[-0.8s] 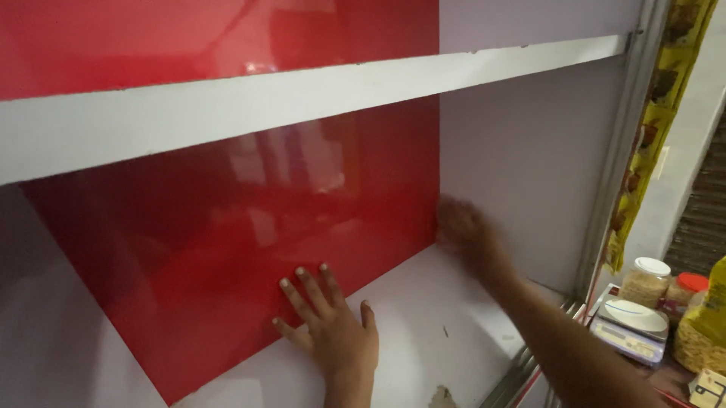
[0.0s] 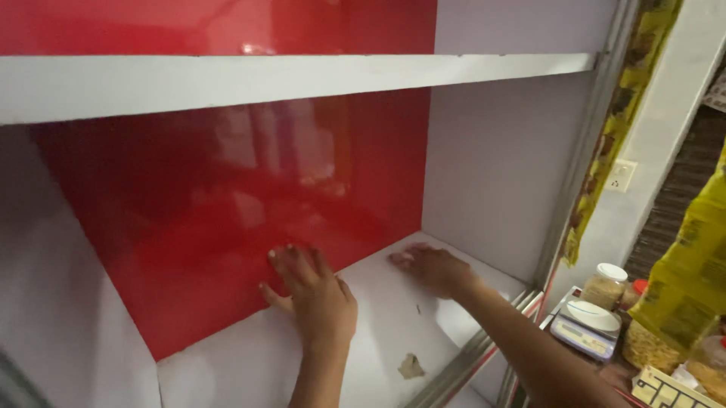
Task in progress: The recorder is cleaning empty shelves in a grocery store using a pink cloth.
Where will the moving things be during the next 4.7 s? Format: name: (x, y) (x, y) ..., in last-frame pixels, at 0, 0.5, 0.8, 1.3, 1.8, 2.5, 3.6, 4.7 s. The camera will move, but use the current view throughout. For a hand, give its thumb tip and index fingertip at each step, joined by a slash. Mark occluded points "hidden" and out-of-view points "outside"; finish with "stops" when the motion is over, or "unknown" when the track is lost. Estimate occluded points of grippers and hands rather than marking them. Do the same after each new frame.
pink cloth: (411, 255) (363, 316) (434, 300) (385, 343) (381, 362) (368, 383) hidden hidden
left hand: (334, 281)/(309, 251) (334, 349)/(320, 350) (329, 379)/(313, 380) (339, 376)/(312, 370) (335, 383)/(306, 377) (332, 407)/(305, 403) outside/(232, 393) outside/(223, 388)
right hand: (399, 267)/(392, 263) (373, 337)/(348, 319) (440, 321)/(414, 305) (394, 378)/(368, 353) (374, 393)/(361, 366) outside/(360, 377) outside/(219, 406) outside

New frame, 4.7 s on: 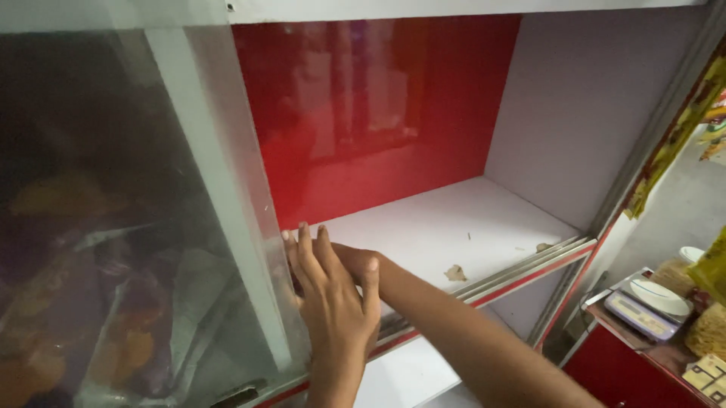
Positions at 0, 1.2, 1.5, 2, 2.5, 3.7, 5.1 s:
left hand: (371, 260)/(320, 232) outside outside outside outside outside outside
right hand: (323, 292)/(307, 270) outside outside outside outside outside outside

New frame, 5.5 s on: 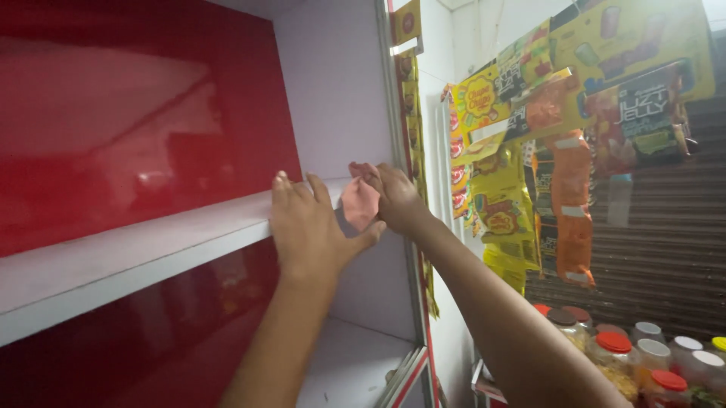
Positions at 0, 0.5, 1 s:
pink cloth: (360, 197) (311, 156) (244, 100)
left hand: (380, 231)/(306, 175) (318, 178)/(307, 172) (206, 66)/(181, 79)
right hand: (364, 186)/(354, 165) (316, 192)/(314, 191) (251, 70)/(242, 81)

